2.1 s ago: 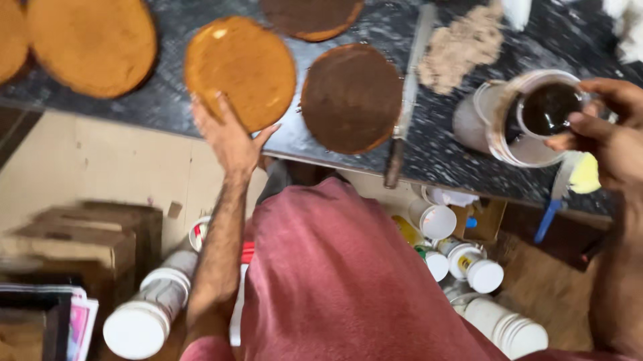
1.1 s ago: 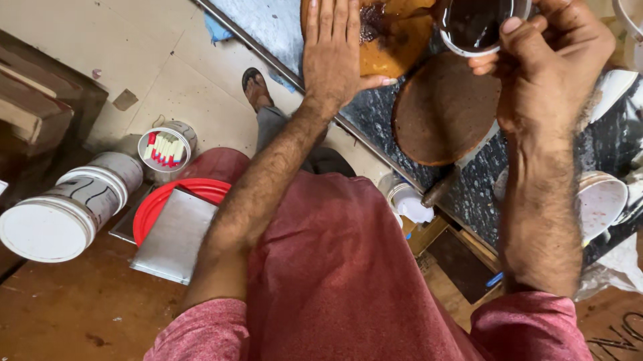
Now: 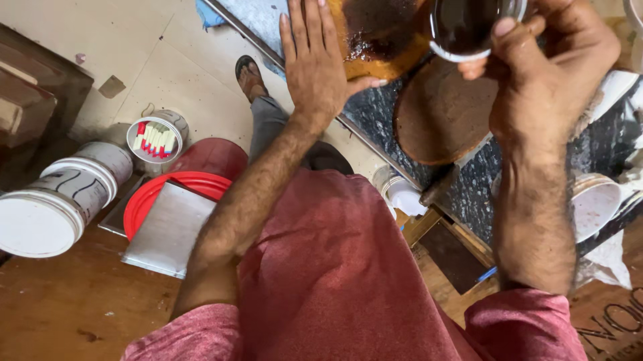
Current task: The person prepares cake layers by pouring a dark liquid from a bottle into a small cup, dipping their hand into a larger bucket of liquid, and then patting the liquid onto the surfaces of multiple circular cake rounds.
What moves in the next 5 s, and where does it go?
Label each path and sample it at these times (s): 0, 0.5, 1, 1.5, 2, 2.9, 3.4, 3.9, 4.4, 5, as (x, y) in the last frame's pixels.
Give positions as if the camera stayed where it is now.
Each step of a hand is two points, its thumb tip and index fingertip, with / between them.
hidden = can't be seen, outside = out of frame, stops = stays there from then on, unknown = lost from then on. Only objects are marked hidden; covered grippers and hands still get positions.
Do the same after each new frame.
small clear plastic cup: (474, 22) outside (465, 31) outside outside (403, 14) outside outside (479, 74) (477, 119)
round sponge cake layer: (374, 28) (349, 20) (355, 13) (371, 28) (346, 22) (363, 23) (375, 42) (367, 37) (381, 40) (376, 68)
left hand: (383, 85)/(320, 1) (388, 46)/outside (387, 118)/(343, 33) (364, 69)/outside (399, 72)/outside (376, 79)/(300, 13) (371, 75)/outside (410, 79)/outside (396, 166)/(392, 85) (411, 170)/(386, 106)
right hand: (505, 11)/(509, 5) outside (495, 38)/(503, 16) outside outside (427, 23)/(446, 10) outside outside (492, 90)/(497, 89) (488, 139)/(503, 137)

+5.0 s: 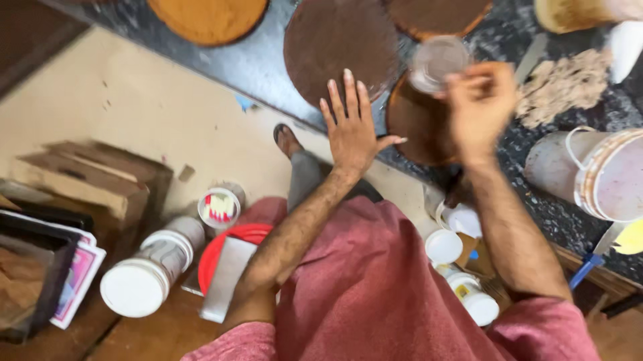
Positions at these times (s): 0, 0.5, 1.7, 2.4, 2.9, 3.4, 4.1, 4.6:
small clear plastic cup: (440, 65) (583, 202) (622, 214) outside outside outside outside outside
round sponge cake layer: (341, 50) (345, 83) (348, 81) (352, 53) stops
left hand: (402, 141)/(359, 83) (386, 112)/(346, 53) (407, 139)/(378, 77) (281, 19)/outside (299, 23)/outside (297, 2)/outside (301, 30)/outside (331, 24)/outside
right hand: (458, 82)/(472, 75) (585, 211)/(602, 203) outside outside outside outside outside outside

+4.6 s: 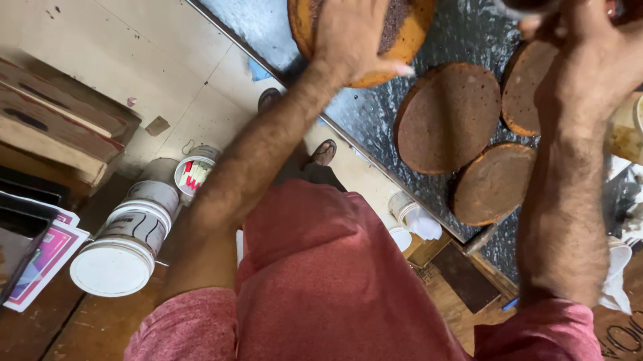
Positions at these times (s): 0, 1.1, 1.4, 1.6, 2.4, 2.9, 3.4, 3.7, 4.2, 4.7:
small clear plastic cup: (527, 5) outside outside (507, 7) (402, 4) (431, 17) (458, 29) (473, 36) (616, 205) (589, 242)
right hand: outside outside outside (543, 9)/(545, 2) (434, 10)/outside outside outside (482, 61)/(486, 61) (618, 222)/(632, 228) (560, 263)/(568, 259)

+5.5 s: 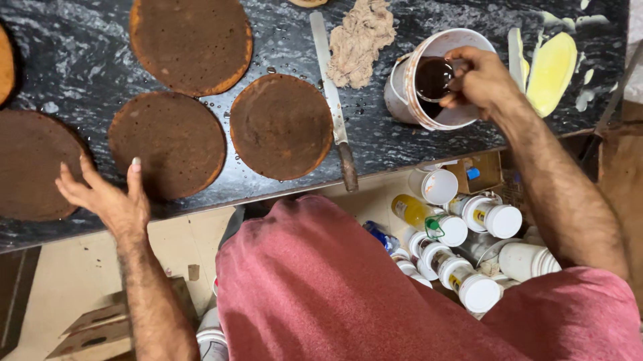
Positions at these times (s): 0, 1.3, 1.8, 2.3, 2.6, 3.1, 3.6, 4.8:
small clear plastic cup: (436, 78) outside outside outside outside outside outside outside
left hand: (139, 171)/(85, 161) outside outside outside (45, 163)/outside (2, 163)/outside (27, 153)/outside (12, 140)/outside
right hand: (457, 81)/(445, 59) outside outside outside outside outside outside outside

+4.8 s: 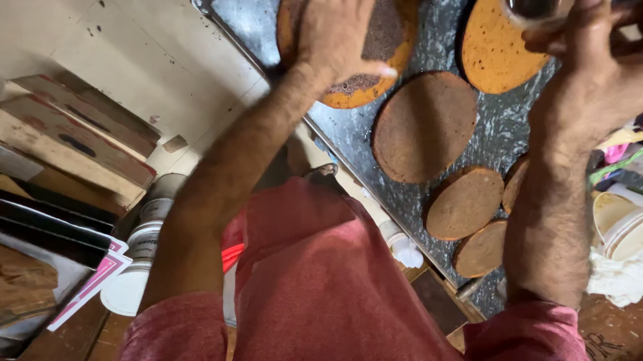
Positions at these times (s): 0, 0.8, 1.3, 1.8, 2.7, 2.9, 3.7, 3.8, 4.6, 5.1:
small clear plastic cup: (540, 10) (446, 63) outside outside (461, 75) (434, 78) (483, 153) (485, 154) (591, 262) (553, 306)
white bucket of dark syrup: (573, 324) (573, 324) (573, 324) (573, 324) (573, 324) (573, 324) (573, 324) (573, 324) (573, 324) (557, 288)
left hand: (390, 71)/outside (376, 97)/(296, 40) (354, 80)/outside (384, 59)/outside (367, 144)/(332, 68) (384, 133)/(331, 62) outside outside (439, 109)/(428, 81) (533, 283)/(520, 245)
right hand: (599, 10)/(586, 14) (472, 81)/(491, 66) outside outside (468, 108)/(482, 107) (437, 101)/(445, 106) (490, 174)/(500, 173) (491, 173)/(503, 171) (588, 279)/(592, 282) (549, 313)/(560, 320)

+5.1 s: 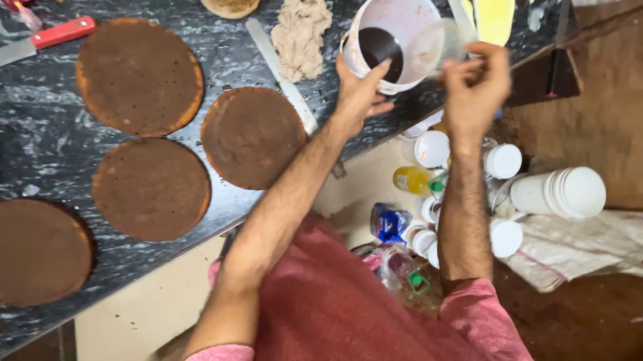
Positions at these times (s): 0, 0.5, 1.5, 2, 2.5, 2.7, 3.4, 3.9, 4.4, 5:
small clear plastic cup: (438, 47) (423, 47) (389, 47) outside outside outside outside outside outside outside
white bucket of dark syrup: (390, 42) (418, 39) (428, 39) stops
left hand: (386, 68)/(338, 56) (397, 87)/(373, 27) (231, 110)/(231, 96) outside (7, 111)/outside (7, 111)/outside (54, 138)/outside (25, 133)/outside (47, 126)/outside (39, 143)/outside
right hand: (451, 58)/(469, 45) (406, 48)/(400, 36) (409, 52)/(399, 17) (17, 102)/outside outside outside outside outside outside outside

